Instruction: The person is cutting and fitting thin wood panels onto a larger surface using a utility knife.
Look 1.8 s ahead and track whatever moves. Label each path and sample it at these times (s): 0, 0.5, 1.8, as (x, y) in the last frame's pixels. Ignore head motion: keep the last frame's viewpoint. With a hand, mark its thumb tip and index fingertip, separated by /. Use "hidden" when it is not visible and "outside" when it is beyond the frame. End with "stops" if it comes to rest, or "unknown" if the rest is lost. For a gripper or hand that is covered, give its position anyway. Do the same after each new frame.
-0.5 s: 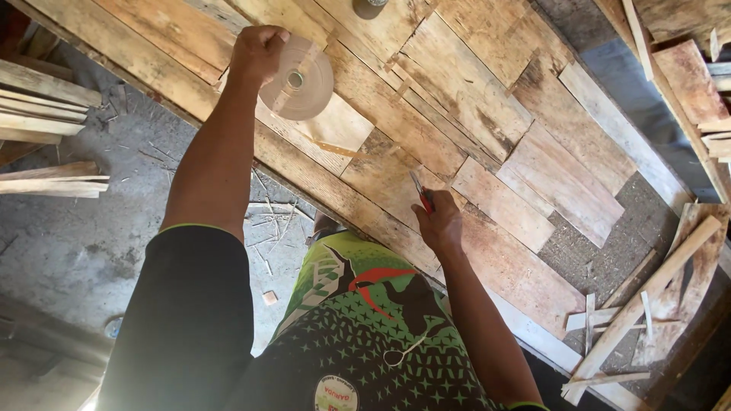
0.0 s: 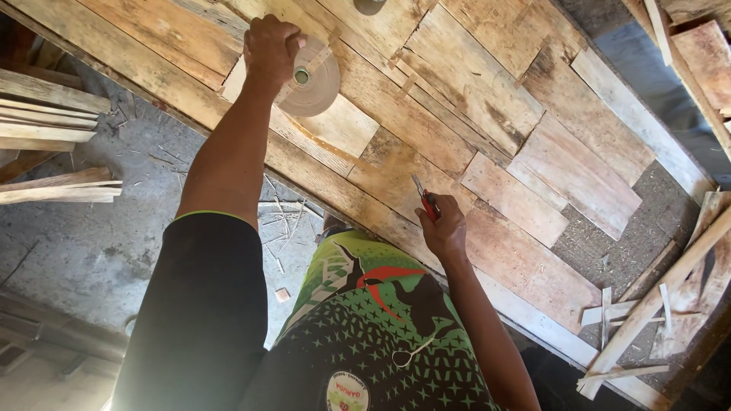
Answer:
roll of brown paper tape: (302, 76) (310, 110) (310, 110)
red utility knife: (428, 203) (436, 201) (337, 194)
left hand: (303, 39)/(297, 39) (312, 137)/(303, 145) (323, 203)/(317, 177)
right hand: (418, 210)/(428, 197) (423, 208)/(436, 195) (361, 194)/(347, 188)

